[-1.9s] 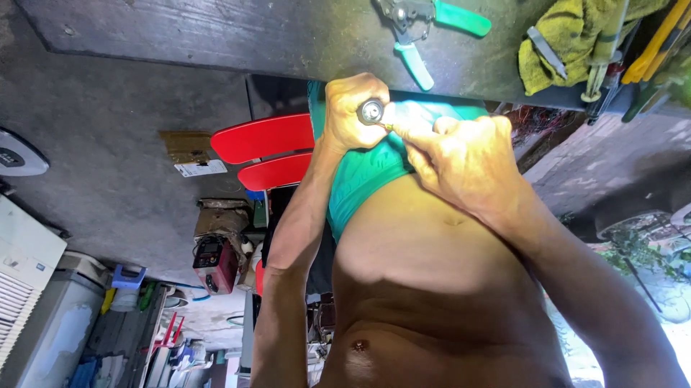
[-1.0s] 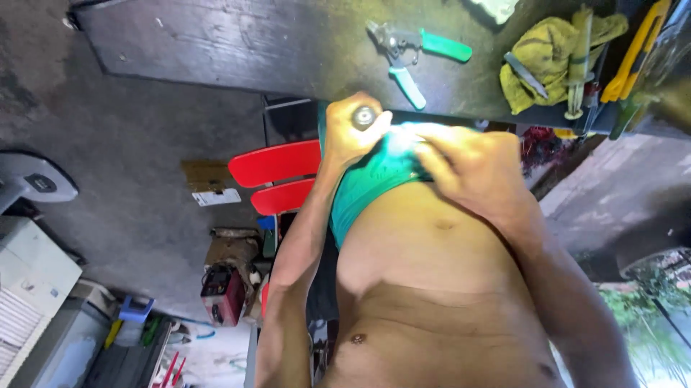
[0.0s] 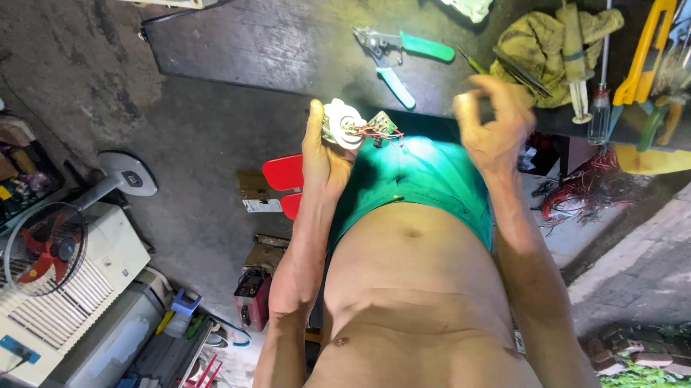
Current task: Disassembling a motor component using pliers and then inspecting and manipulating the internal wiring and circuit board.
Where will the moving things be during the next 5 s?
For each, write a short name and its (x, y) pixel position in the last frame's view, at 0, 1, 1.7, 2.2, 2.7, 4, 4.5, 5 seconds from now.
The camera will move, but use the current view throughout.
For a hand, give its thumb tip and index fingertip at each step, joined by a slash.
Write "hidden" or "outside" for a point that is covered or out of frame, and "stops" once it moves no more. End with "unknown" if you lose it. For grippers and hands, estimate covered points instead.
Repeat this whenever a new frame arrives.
white cordless screwdriver motor assembly with wires and circuit board: (343, 123) (283, 97) (285, 81) (277, 74) (268, 55) (263, 48) (270, 64) (271, 77)
green-handled wire stripper pliers: (395, 56) (395, 56) (395, 56) (395, 56) (389, 50) (451, 58) stops
left hand: (317, 104)/(336, 103) (262, 72)/(285, 77) (267, 63)/(278, 64) (254, 56)/(267, 64) (243, 36)/(257, 57) (260, 75)/(253, 29) (275, 86)/(264, 43) (281, 96)/(265, 58)
right hand: (471, 95)/(472, 82) (332, 93)/(329, 80) (350, 82)/(350, 89) (340, 97)/(341, 88) (364, 82)/(373, 60) (505, 104)/(513, 89) (355, 81)/(358, 83) (321, 79)/(320, 84)

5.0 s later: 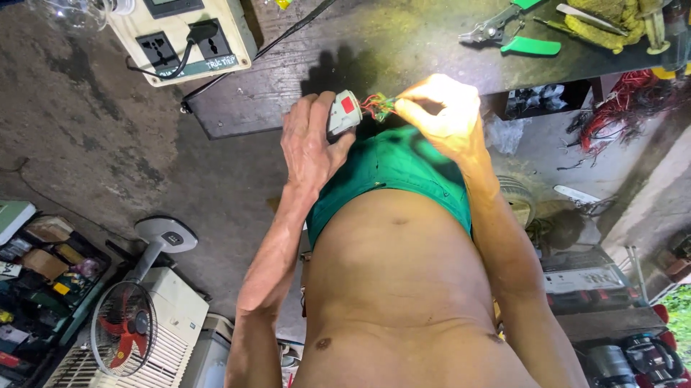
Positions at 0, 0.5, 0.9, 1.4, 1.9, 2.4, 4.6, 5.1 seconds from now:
white cordless screwdriver motor assembly with wires and circuit board: (342, 112) (338, 113) (345, 120) (339, 116) (343, 77) (332, 80) stops
left hand: (350, 126)/(333, 96) (362, 128)/(330, 98) (370, 136)/(338, 105) (363, 131)/(339, 101) (341, 106)/(333, 52) (345, 109)/(322, 51) unknown
right hand: (398, 99)/(399, 104) (394, 104)/(404, 86) (404, 92)/(402, 97) (405, 95)/(403, 83) (547, 62)/(550, 48) (641, 9)/outside unknown

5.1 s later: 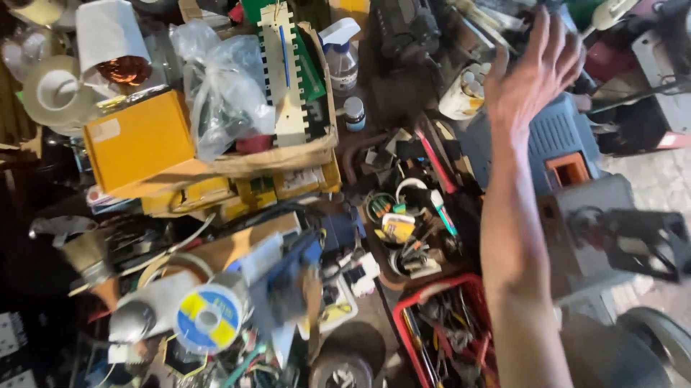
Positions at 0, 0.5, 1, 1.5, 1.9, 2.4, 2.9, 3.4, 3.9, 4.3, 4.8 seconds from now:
right hand: (503, 49)/(548, 11) (503, 310)/(523, 304) outside outside outside outside outside outside outside outside outside

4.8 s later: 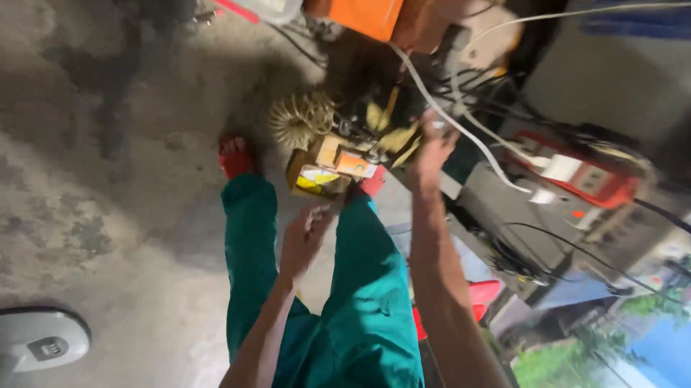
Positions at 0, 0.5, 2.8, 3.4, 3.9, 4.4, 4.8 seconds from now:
yellow rag: (397, 138) (404, 160) hidden hidden outside outside outside
left hand: (334, 217)/(330, 205) (362, 129)/(368, 140) outside (595, 192)/(625, 167) (357, 266)/(353, 261) (348, 255)/(345, 248) (346, 258)/(343, 250)
right hand: (428, 113)/(446, 116) (437, 124)/(419, 127) unknown

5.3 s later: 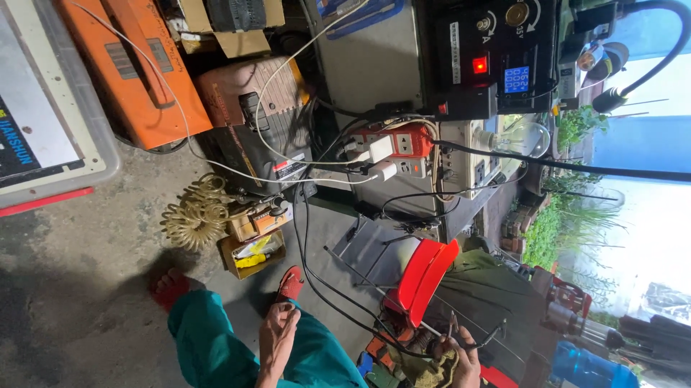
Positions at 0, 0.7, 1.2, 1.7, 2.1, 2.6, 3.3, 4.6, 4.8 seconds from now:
yellow rag: (432, 366) (453, 377) (508, 319) (539, 253) (542, 238) (517, 205) (530, 202) (529, 209) (530, 208)
black test leads with alligator clips: (453, 329) (483, 340) (547, 307) (556, 233) (561, 214) (527, 176) (523, 179) (530, 187) (527, 188)
left hand: (294, 319)/(294, 309) (298, 312)/(296, 308) (348, 296)/(343, 288) (567, 237)/(557, 223) (571, 218)/(565, 210) (535, 184)/(535, 175) (512, 177)/(514, 171) (523, 176)/(526, 166) (516, 176)/(517, 170)
right hand: (453, 345)/(454, 335) (469, 357)/(475, 345) (536, 297)/(544, 292) (535, 235)/(534, 221) (541, 220)/(540, 209) (513, 180)/(504, 177) (521, 180)/(512, 178) stops

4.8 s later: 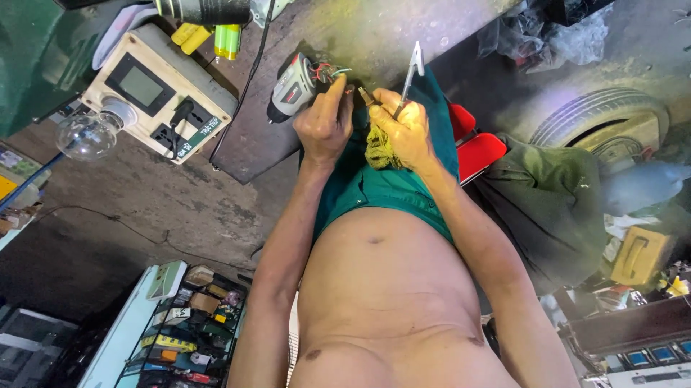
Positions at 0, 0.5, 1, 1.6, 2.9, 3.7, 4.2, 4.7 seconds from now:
white cordless screwdriver motor assembly with wires and circuit board: (293, 87) (293, 87) (293, 87) (293, 87) (317, 138) (315, 159) (319, 156) (322, 157)
yellow rag: (381, 148) (376, 150) (373, 152) (369, 152) (401, 159) (390, 156) stops
black test leads with alligator clips: (399, 106) (397, 110) (394, 114) (393, 116) (414, 125) (375, 137) stops
left hand: (349, 90)/(343, 81) (350, 92)/(349, 87) (352, 95)/(350, 97) (351, 96)/(350, 96) (347, 160)/(329, 127) (335, 183)/(331, 154) (338, 177)/(334, 153) (340, 178)/(337, 154)
right hand: (372, 105)/(368, 95) (373, 106)/(366, 98) (370, 108)/(365, 102) (366, 109)/(367, 100) (420, 128)/(398, 115) (367, 142)/(369, 129) stops

